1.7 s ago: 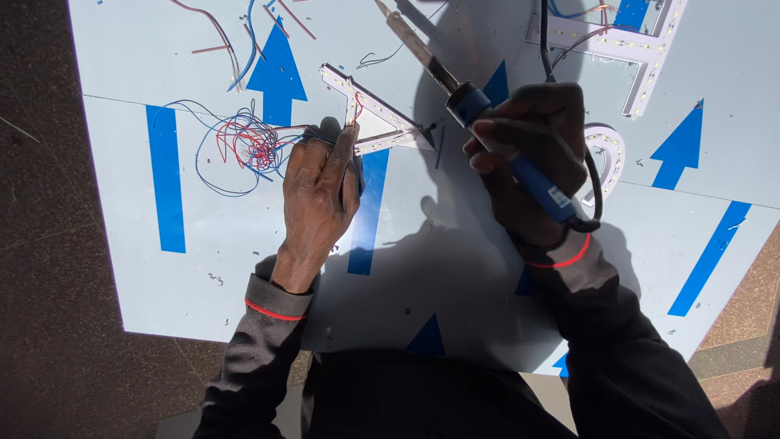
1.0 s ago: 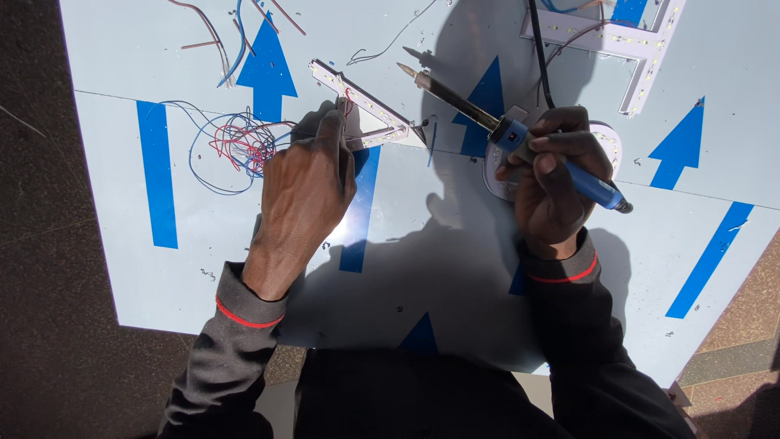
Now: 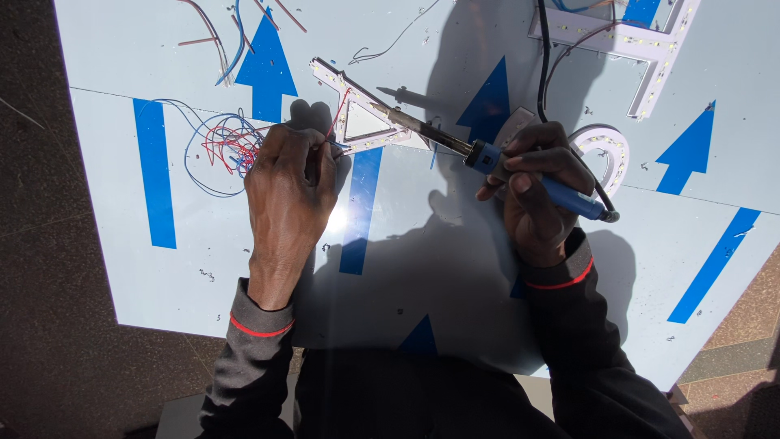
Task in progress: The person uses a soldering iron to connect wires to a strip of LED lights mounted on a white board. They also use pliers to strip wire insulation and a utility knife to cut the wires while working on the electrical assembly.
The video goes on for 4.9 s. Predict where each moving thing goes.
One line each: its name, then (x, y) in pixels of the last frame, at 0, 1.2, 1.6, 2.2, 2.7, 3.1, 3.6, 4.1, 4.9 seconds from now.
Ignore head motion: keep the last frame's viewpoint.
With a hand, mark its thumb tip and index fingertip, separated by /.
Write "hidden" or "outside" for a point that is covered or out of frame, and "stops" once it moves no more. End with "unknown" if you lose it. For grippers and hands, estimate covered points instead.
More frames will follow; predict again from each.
blue-handled soldering iron: (486, 159) (453, 171) (448, 169) (443, 169) (446, 170) (445, 172) (444, 173) (445, 171) (455, 166)
short red wire: (339, 112) (350, 105) stops
left hand: (327, 146)/(324, 141) (335, 136)/(339, 144) stops
right hand: (522, 177)/(509, 170) (478, 196)/(469, 184) (474, 197)/(462, 184) (470, 195)/(460, 183) (474, 195)/(464, 181) (472, 198)/(464, 187) (468, 197)/(463, 191) (472, 198)/(468, 189) (484, 189)/(477, 179)

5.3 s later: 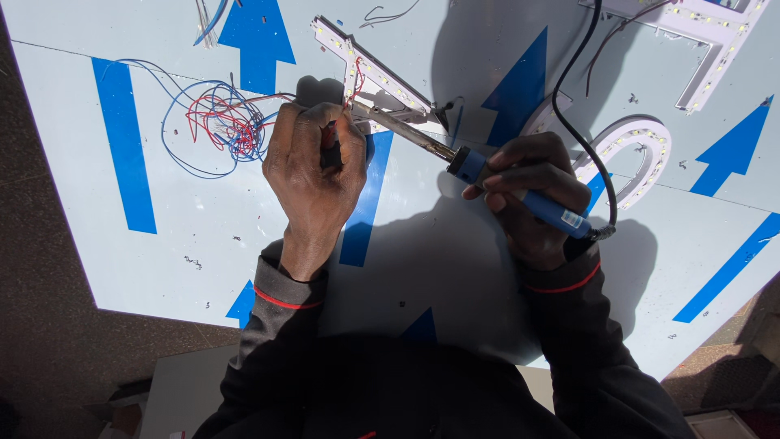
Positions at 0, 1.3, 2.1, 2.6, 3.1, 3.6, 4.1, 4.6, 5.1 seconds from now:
blue-handled soldering iron: (470, 166) (483, 161) (580, 164) (473, 158) stops
red utility knife: hidden hidden hidden hidden outside outside (379, 197) (397, 209) (405, 189)
left hand: (345, 115)/(350, 116) (344, 121)/(342, 112) (344, 115)/(342, 113) (341, 107)/(335, 107) (338, 103)/(335, 101) (345, 105)/(340, 101) (344, 96)/(348, 98) (340, 91)/(349, 97) (341, 103)/(347, 101)
right hand: (497, 199)/(491, 185) (515, 191)/(508, 185) (649, 151)/(656, 110) (493, 74)/(532, 121) unknown

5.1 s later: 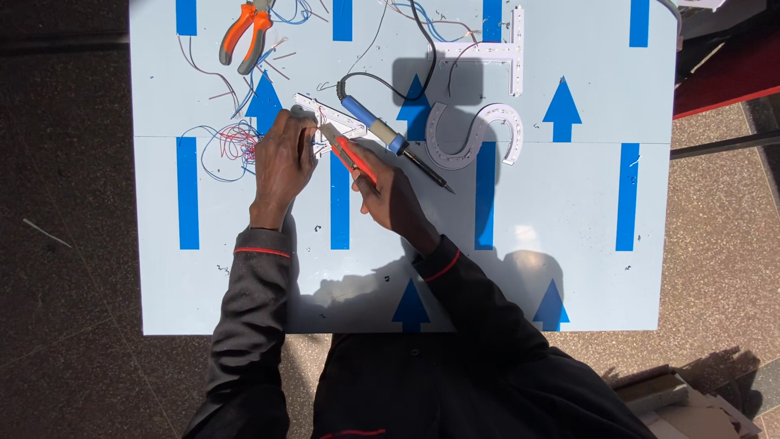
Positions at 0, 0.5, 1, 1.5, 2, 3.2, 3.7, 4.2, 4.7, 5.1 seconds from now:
red utility knife: (352, 159) (354, 158) (355, 157) (354, 158) (372, 144) (475, 93) stops
tangle of red and blue wires: (235, 144) (235, 144) (235, 144) (235, 144) (217, 147) (192, 147) stops
short blue wire: hidden hidden hidden hidden hidden (252, 172) (252, 172) (252, 172) (252, 172) (230, 180)
left hand: (310, 128)/(315, 130) (313, 124)/(317, 127) (310, 124)/(316, 128) (310, 124)/(315, 129) (263, 129)/(263, 125) (316, 121)/(319, 122) (309, 121)/(316, 119) (308, 138)/(312, 122) (121, 113)/(127, 112) (163, 144)/(165, 143)
right hand: (354, 174)/(346, 145) (361, 172)/(349, 147) (361, 169)/(351, 144) (357, 172)/(347, 146) (378, 166)/(374, 132) (378, 135)/(378, 114) (374, 133)/(375, 110) (374, 123)/(382, 103) (313, 136)/(309, 124) (234, 200)/(226, 196)

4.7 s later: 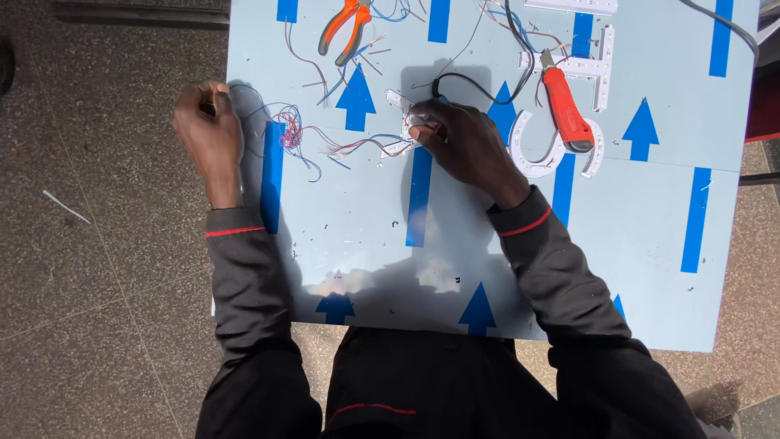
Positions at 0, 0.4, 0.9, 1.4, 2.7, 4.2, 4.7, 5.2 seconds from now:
blue-handled soldering iron: (480, 141) (480, 141) (480, 141) (480, 141) (487, 144) (501, 136) (486, 138) (483, 140)
short blue wire: (339, 162) (313, 167) (322, 173) (362, 154) hidden hidden hidden hidden
left hand: (223, 90)/(228, 89) (262, 125)/(265, 124) (322, 180)/(319, 168) (345, 158)/(347, 152) (397, 120)/(397, 119) (405, 104)/(407, 106) (404, 107)/(411, 103) (414, 98)/(413, 100)
right hand: (419, 130)/(414, 118) (321, 186)/(312, 182) (330, 170)/(326, 172) (378, 161)/(369, 163) (447, 127)/(464, 109) (530, 134)/(525, 131) (507, 141)/(508, 135) (504, 145)/(508, 137)

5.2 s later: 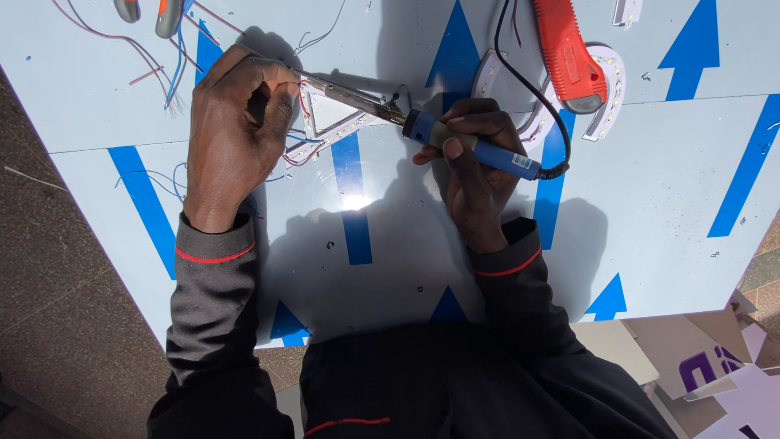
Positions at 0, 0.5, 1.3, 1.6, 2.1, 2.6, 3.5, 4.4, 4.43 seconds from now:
left hand: (295, 85)/(299, 81) (292, 85)/(297, 89) (294, 88)/(295, 79) (298, 92)/(294, 81) (297, 90)/(296, 85) (298, 90)/(298, 84) (294, 90)/(294, 87) (294, 94)/(297, 96) (295, 95)/(297, 96)

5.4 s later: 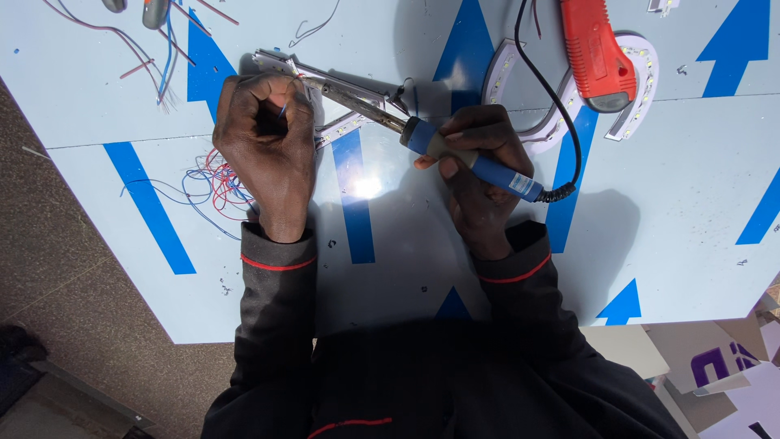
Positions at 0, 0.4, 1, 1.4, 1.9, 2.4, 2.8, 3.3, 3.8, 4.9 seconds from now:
blue-handled soldering iron: (422, 137) (421, 137) (432, 136) (436, 136) (363, 124) (338, 162) (473, 163) (466, 222) (451, 235) (413, 204)
short blue wire: (284, 107) (285, 109) (276, 106) (292, 139) (316, 189) (273, 245) hidden hidden hidden hidden
left hand: (292, 89)/(294, 88) (296, 90)/(295, 89) (289, 88)/(290, 98) (287, 93)/(294, 106) (304, 193)/(309, 185) (278, 241)/(285, 232) (256, 137)/(277, 136) (279, 98)/(302, 108) (290, 103)/(295, 103) (285, 98)/(283, 108)
right hand: (446, 161)/(453, 146) (447, 161)/(453, 145) (459, 163)/(464, 146) (466, 162)/(469, 142) (345, 190)/(344, 179) (345, 216)/(339, 213) (506, 195)/(514, 173) (513, 218)/(501, 216) (494, 244)/(478, 229) (448, 244)/(435, 215)

